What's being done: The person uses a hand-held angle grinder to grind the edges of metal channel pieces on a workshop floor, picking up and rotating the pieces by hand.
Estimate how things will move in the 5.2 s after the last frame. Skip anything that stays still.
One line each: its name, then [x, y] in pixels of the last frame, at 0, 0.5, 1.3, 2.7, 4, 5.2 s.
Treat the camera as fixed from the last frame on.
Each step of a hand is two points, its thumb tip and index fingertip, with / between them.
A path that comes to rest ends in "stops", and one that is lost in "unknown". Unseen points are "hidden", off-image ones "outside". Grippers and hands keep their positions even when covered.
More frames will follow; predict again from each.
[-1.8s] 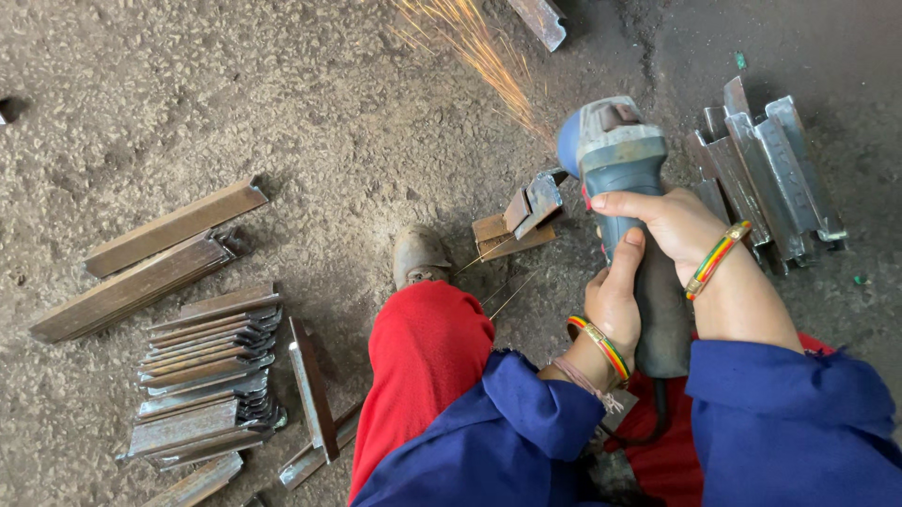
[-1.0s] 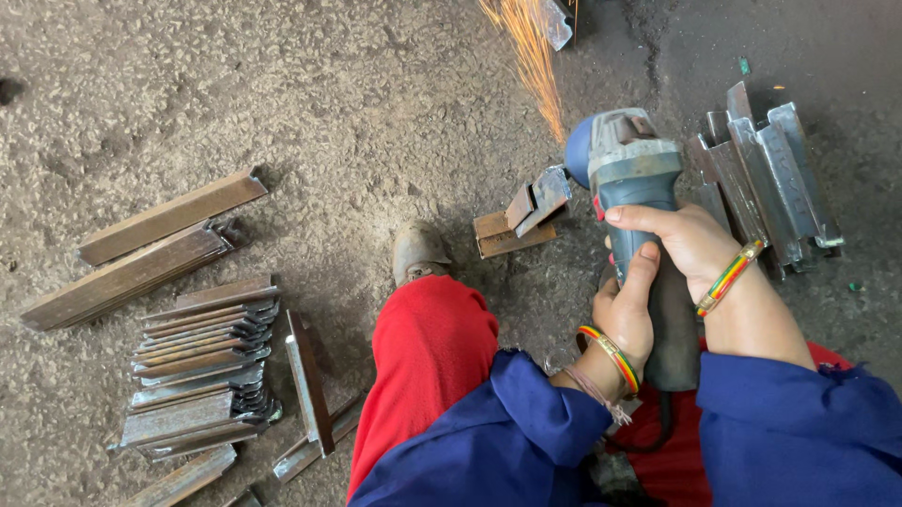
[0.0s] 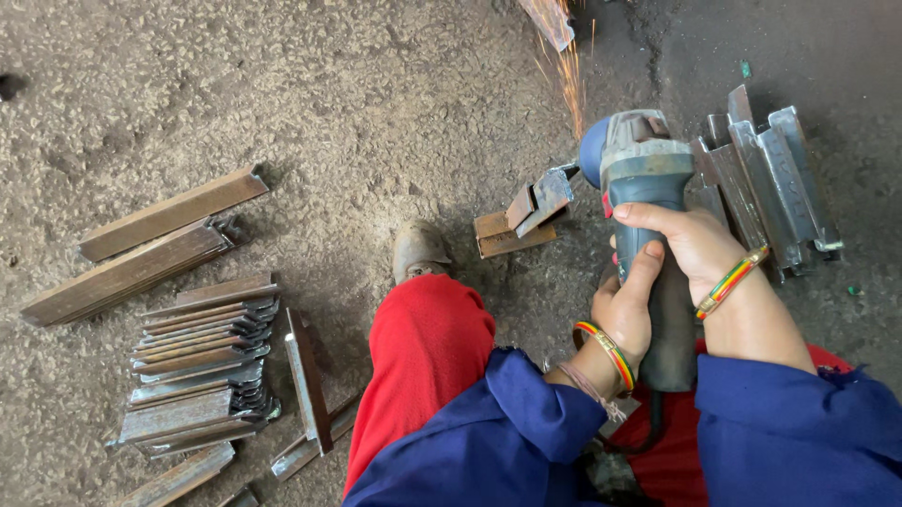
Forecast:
left hand: [650, 247]/[654, 265] [666, 247]/[662, 275] [681, 263]/[663, 273] [674, 257]/[674, 264] [657, 254]/[667, 260] [645, 252]/[663, 254]
right hand: [625, 212]/[618, 219] [641, 213]/[635, 218] [645, 211]/[628, 211] [642, 209]/[633, 214] [621, 212]/[619, 220] [610, 209]/[607, 212]

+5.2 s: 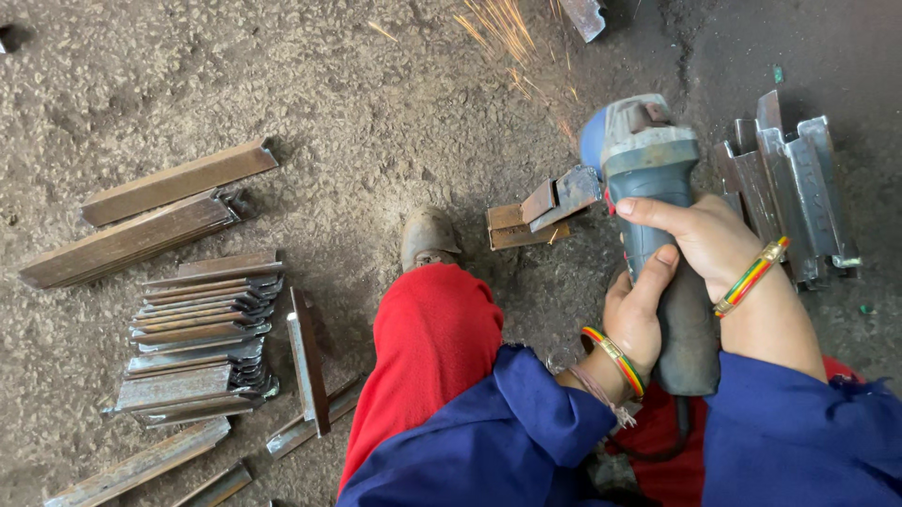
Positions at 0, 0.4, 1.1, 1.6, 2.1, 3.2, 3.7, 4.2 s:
blue-grey angle grinder: [658, 225] [655, 232] [675, 234] [669, 235] [672, 266] [688, 247] [659, 303] [663, 304]
left hand: [665, 252]/[681, 256] [667, 259]/[676, 261] [680, 261]/[686, 273] [681, 263]/[688, 271] [682, 280]/[696, 290] [703, 277]/[693, 282] [680, 356]/[651, 338] [680, 346]/[657, 340]
right hand: [633, 205]/[628, 209] [634, 212]/[629, 213] [651, 213]/[645, 217] [648, 215]/[642, 219] [653, 241]/[645, 244] [680, 220]/[664, 224] [659, 281]/[637, 270] [659, 267]/[640, 266]

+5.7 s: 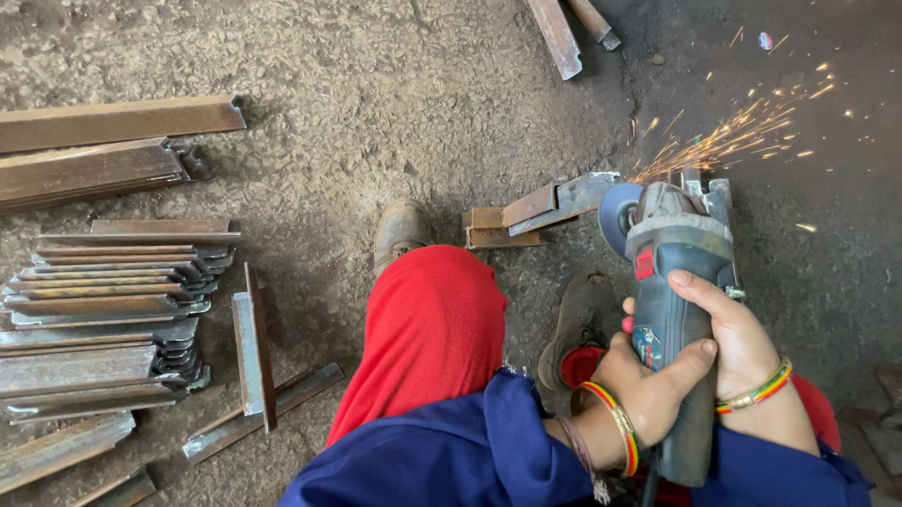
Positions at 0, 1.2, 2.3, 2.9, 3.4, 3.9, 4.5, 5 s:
blue-grey angle grinder: [678, 310] [672, 297] [676, 287] [673, 280] [670, 280] [667, 285] stops
left hand: [705, 346]/[665, 339] [703, 332]/[677, 330] [705, 314]/[682, 306] [705, 310]/[687, 310] [703, 309]/[679, 309] [696, 319]/[669, 315] [698, 319]/[672, 315] [698, 319]/[675, 319]
right hand: [676, 274]/[648, 275] [674, 263]/[648, 263] [684, 258]/[646, 249] [685, 251]/[646, 240] [681, 249]/[641, 240] [677, 255]/[640, 245] stops

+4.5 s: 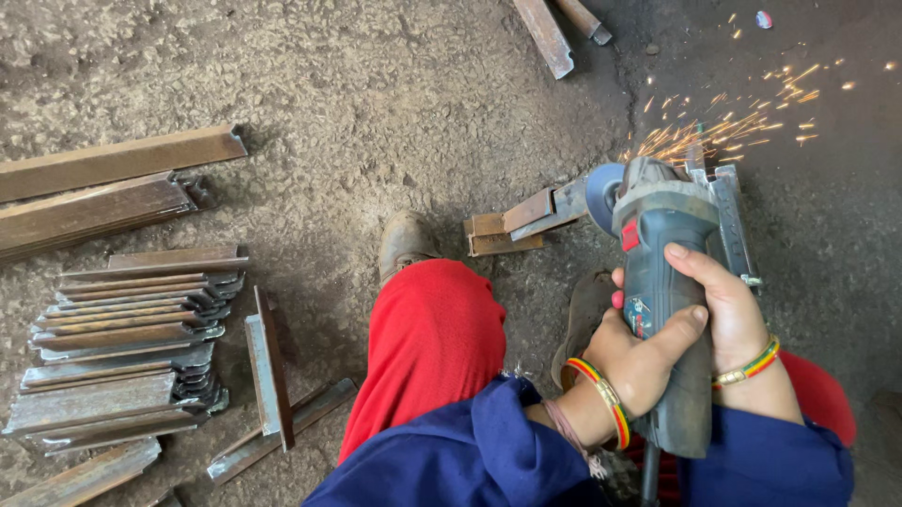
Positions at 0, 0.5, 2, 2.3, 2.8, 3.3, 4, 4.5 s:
blue-grey angle grinder: [665, 283] [666, 282] [646, 286] [646, 286] [650, 285] [650, 281] [667, 291] [665, 280]
left hand: [700, 312]/[675, 307] [699, 312]/[678, 311] [662, 325]/[654, 312] [656, 327]/[651, 312] [669, 326]/[660, 313] [675, 321]/[655, 310] [711, 343]/[642, 333] [710, 328]/[656, 319]
right hand: [674, 249]/[637, 243] [676, 249]/[640, 243] [646, 266]/[621, 259] [639, 269]/[618, 256] [651, 268]/[625, 258] [655, 260]/[624, 252] [683, 256]/[641, 255] [681, 242]/[637, 242]

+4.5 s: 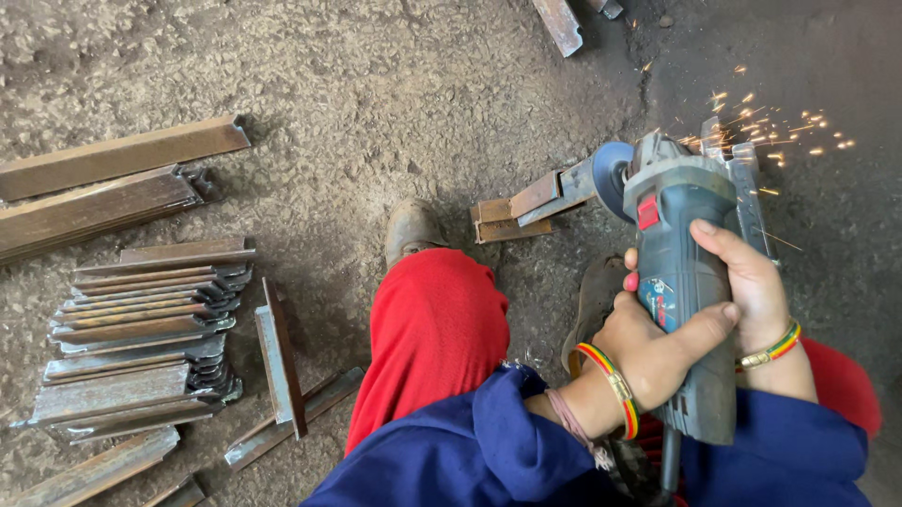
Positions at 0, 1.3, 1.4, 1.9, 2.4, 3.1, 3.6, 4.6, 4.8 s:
blue-grey angle grinder: [682, 268] [675, 272] [677, 289] [666, 272] [664, 266] [659, 268] [657, 265] [616, 272] [610, 272]
left hand: [730, 319]/[672, 308] [715, 314]/[677, 309] [714, 338]/[658, 326] [705, 314]/[684, 305] [698, 308]/[680, 302] [691, 310]/[676, 299] [689, 308]/[674, 300] [632, 339]/[586, 293] [632, 337]/[580, 292]
right hand: [700, 227]/[653, 228] [689, 232]/[650, 229] [692, 253]/[653, 248] [679, 233]/[640, 228] [677, 228]/[639, 223] [668, 231]/[632, 228] [666, 228]/[631, 224] [633, 263]/[593, 252] [622, 260]/[582, 249]

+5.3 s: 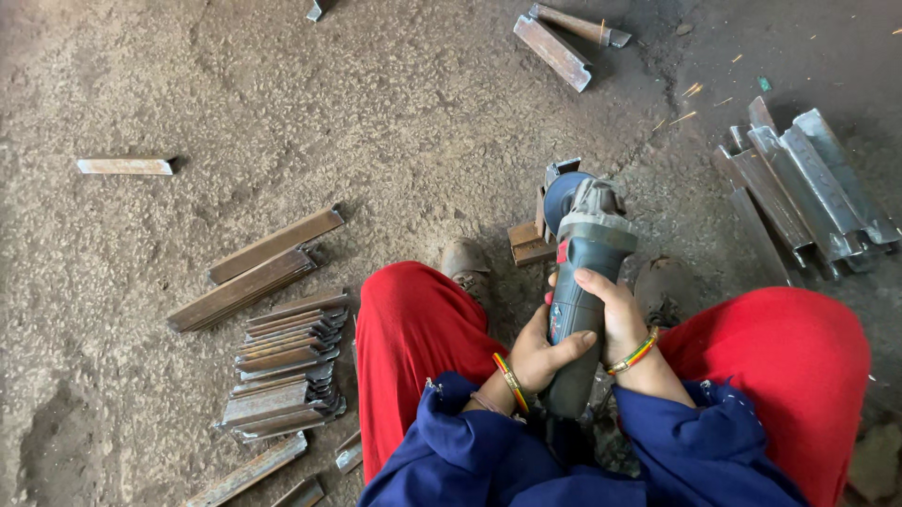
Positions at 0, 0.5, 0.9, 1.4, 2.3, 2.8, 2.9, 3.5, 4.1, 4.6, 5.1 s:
blue-grey angle grinder: [582, 282] [576, 283] [576, 282] [584, 282] [578, 285] [570, 286] [571, 282] [564, 288] [562, 286] [569, 283] [603, 297]
left hand: [589, 339]/[577, 304] [574, 344]/[570, 308] [585, 340]/[571, 305] [595, 338]/[559, 313] [604, 343]/[543, 330] [587, 342]/[532, 322] [584, 345]/[534, 316] [569, 350]/[549, 314] [562, 353]/[547, 309] [572, 340]/[567, 310] [611, 364]/[585, 321]
right hand: [585, 272]/[566, 265] [564, 284]/[566, 260] [580, 276]/[564, 265] [595, 273]/[567, 263] [599, 274]/[561, 264] [585, 277]/[554, 269] [585, 278]/[553, 268] [569, 286]/[546, 276] [557, 289]/[546, 274] [560, 277]/[556, 260] [607, 284]/[588, 275]

